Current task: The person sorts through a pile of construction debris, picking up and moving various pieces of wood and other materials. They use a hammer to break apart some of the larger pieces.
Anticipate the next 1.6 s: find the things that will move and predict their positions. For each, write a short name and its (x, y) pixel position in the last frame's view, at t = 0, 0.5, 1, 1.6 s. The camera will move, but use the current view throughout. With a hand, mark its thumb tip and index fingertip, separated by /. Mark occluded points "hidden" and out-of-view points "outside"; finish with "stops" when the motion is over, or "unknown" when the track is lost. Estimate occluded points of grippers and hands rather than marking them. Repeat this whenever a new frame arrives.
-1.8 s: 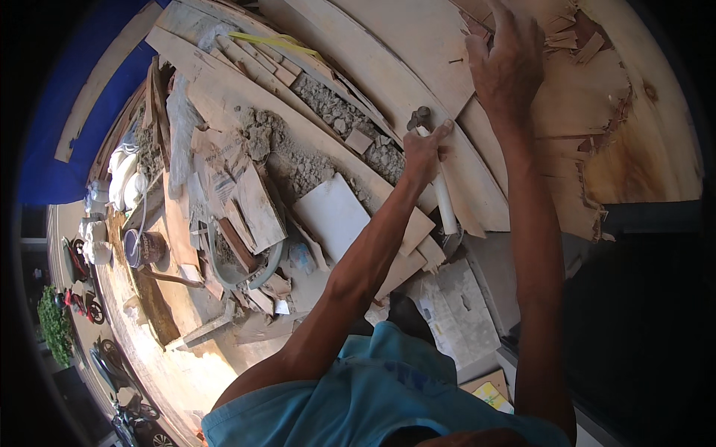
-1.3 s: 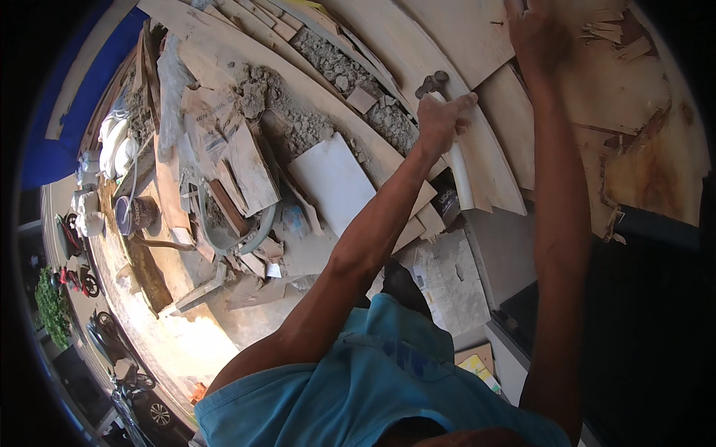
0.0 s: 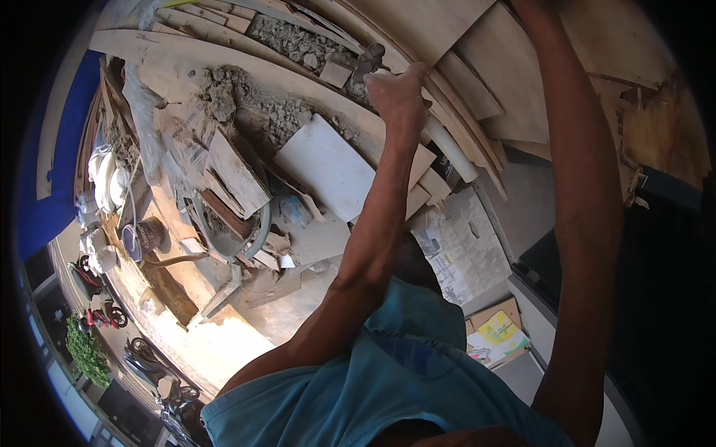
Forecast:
hammer with white handle: (426, 123) (419, 126) (406, 96) (404, 92)
long pale plywood board: (408, 61) (415, 67) (408, 71) (338, 19)
left hand: (422, 68)/(411, 78) (409, 76)/(399, 90) (407, 50)/(387, 57) (411, 51)/(386, 55)

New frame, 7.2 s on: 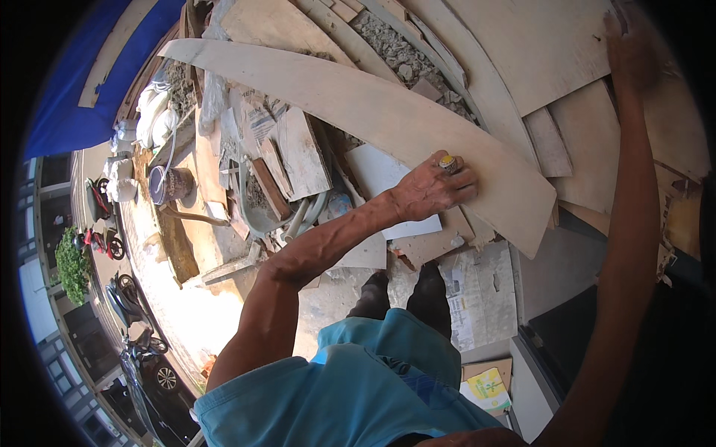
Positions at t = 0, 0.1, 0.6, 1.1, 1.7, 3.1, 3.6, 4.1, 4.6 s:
long narrow plywood strip: (364, 110) (356, 109) (320, 126) (309, 136) (288, 134) (337, 60) (395, 37) (448, 52) (483, 80)
left hand: (455, 195)/(465, 188) (449, 203)/(460, 196) (422, 234)/(435, 222) (417, 227)/(426, 222) (317, 164)/(285, 144) (339, 89)/(369, 81) (385, 49)/(409, 51) (449, 81)/(440, 78) (420, 147)/(416, 137)
right hand: (610, 18)/(625, 13) (611, 19)/(624, 13) (599, 14)/outside (477, 261)/(483, 214) (499, 325)/(505, 308) (505, 348)/(510, 334) (504, 342)/(511, 330) (527, 325)/(534, 311) (559, 195)/(568, 186)

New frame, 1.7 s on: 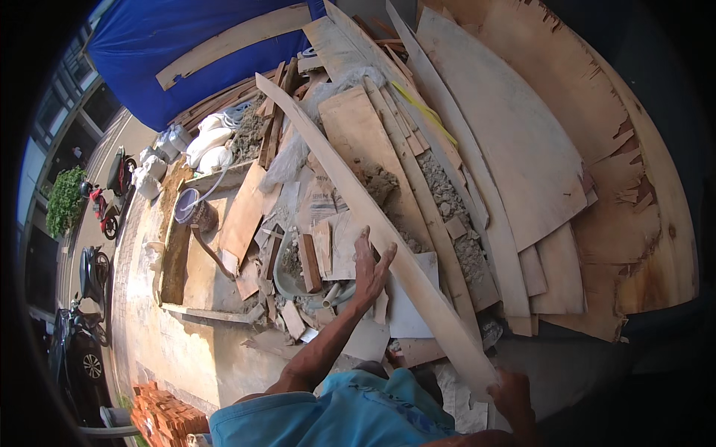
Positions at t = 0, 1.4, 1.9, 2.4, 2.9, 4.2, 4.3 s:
long narrow plywood strip: (375, 223) (422, 188) (460, 185) (488, 203) (504, 225) (480, 204) (480, 202)
left hand: (396, 249)/(370, 229) (421, 208)/(435, 209) (454, 191)/(463, 196) (485, 221)/(475, 219) (455, 261)/(449, 257) (332, 347)/(330, 350) (332, 347)/(330, 349)
right hand: (490, 390)/(495, 380) (484, 430)/(490, 419) (486, 422)/(492, 413) (511, 393)/(517, 385) (540, 299)/(546, 293) (514, 302)/(512, 286) (514, 301)/(513, 283)

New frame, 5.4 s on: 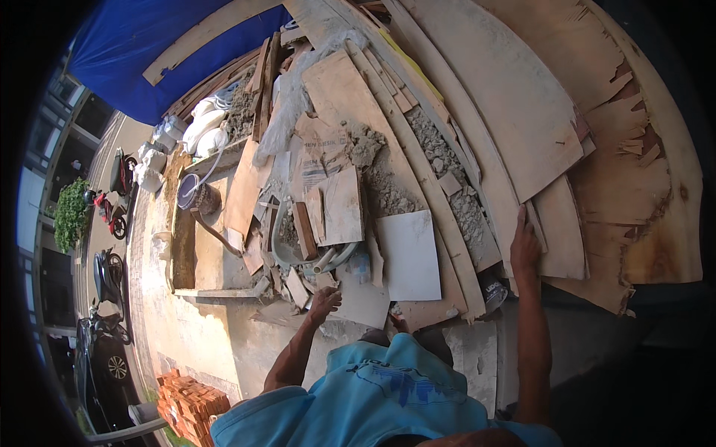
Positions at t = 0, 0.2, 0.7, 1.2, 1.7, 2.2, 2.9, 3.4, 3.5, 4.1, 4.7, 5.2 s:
long narrow plywood strip: (475, 134) (474, 138) (484, 161) (495, 192) stops
white rectangular panel: (408, 256) (408, 256) (408, 256) (408, 256) (409, 255) (413, 259) (438, 195) (438, 131) (444, 105) (423, 39) (422, 57) (424, 60)
left hand: (339, 294)/(339, 295) (337, 313)/(337, 316) (329, 327)/(328, 329) (327, 330)/(327, 332) (312, 355)/(312, 356) (309, 371)/(310, 373) (310, 362)/(311, 363) (313, 361)/(315, 362) (312, 358)/(314, 360) (311, 375)/(313, 376) (320, 381)/(322, 383) (316, 393)/(318, 396)
right hand: (525, 233)/(526, 208) (526, 234)/(526, 210) (508, 244)/(511, 220) (448, 295)/(450, 279) (436, 292)/(445, 282) (440, 290)/(447, 286) (468, 237)/(474, 241) (476, 177)/(483, 182) (481, 148)/(489, 152) (445, 53)/(452, 54) (445, 61)/(447, 60) (440, 65)/(442, 63)

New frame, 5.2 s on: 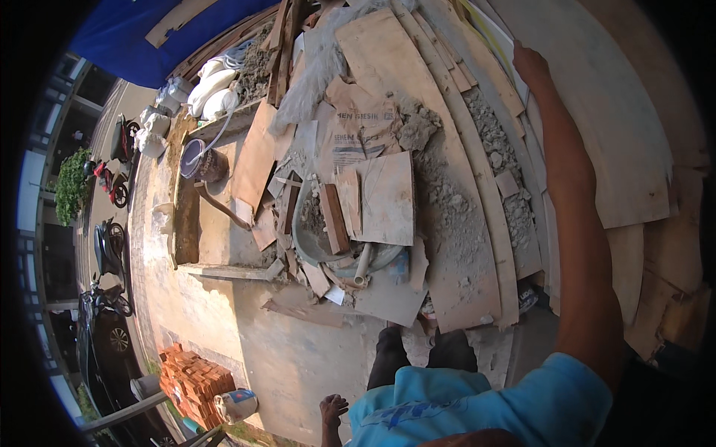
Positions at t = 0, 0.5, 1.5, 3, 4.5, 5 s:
white rectangular panel: (498, 39) (516, 55) hidden hidden hidden hidden
wide dusty plywood plank: (445, 184) (445, 184) (445, 184) (467, 201) (430, 185) (430, 208)
left hand: (338, 395)/(339, 396) (341, 394)/(341, 394) (330, 373)/(330, 373) (342, 323)/(340, 324) (359, 201)/(364, 200) (394, 191)/(400, 180)
right hand: (520, 51)/(521, 48) (532, 100)/(532, 78) (477, 322)/(472, 328) (515, 312)/(516, 310) (518, 311)/(524, 299) (514, 345)/(518, 334)

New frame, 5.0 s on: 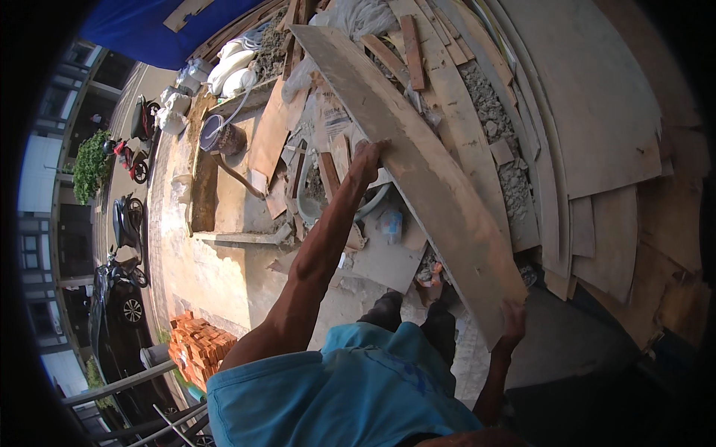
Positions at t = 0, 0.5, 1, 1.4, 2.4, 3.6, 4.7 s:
hammer with white handle: (355, 209) (355, 209) (355, 209) (355, 209) (355, 209) (364, 233) (470, 212)
wide dusty plywood plank: (420, 168) (437, 177) (454, 206) (459, 209) (453, 228) (456, 220) (453, 211)
left hand: (385, 150)/(391, 140) (425, 193)/(431, 196) (452, 233)/(454, 229) (454, 236)/(455, 234) (344, 210)/(334, 198) (337, 250)/(342, 246) (441, 219)/(441, 215)
right hand: (499, 314)/(504, 302) (506, 348)/(509, 334) (512, 367)/(514, 351) (497, 360)/(500, 346) (474, 364)/(474, 357) (415, 277)/(404, 266) (466, 241)/(471, 233)

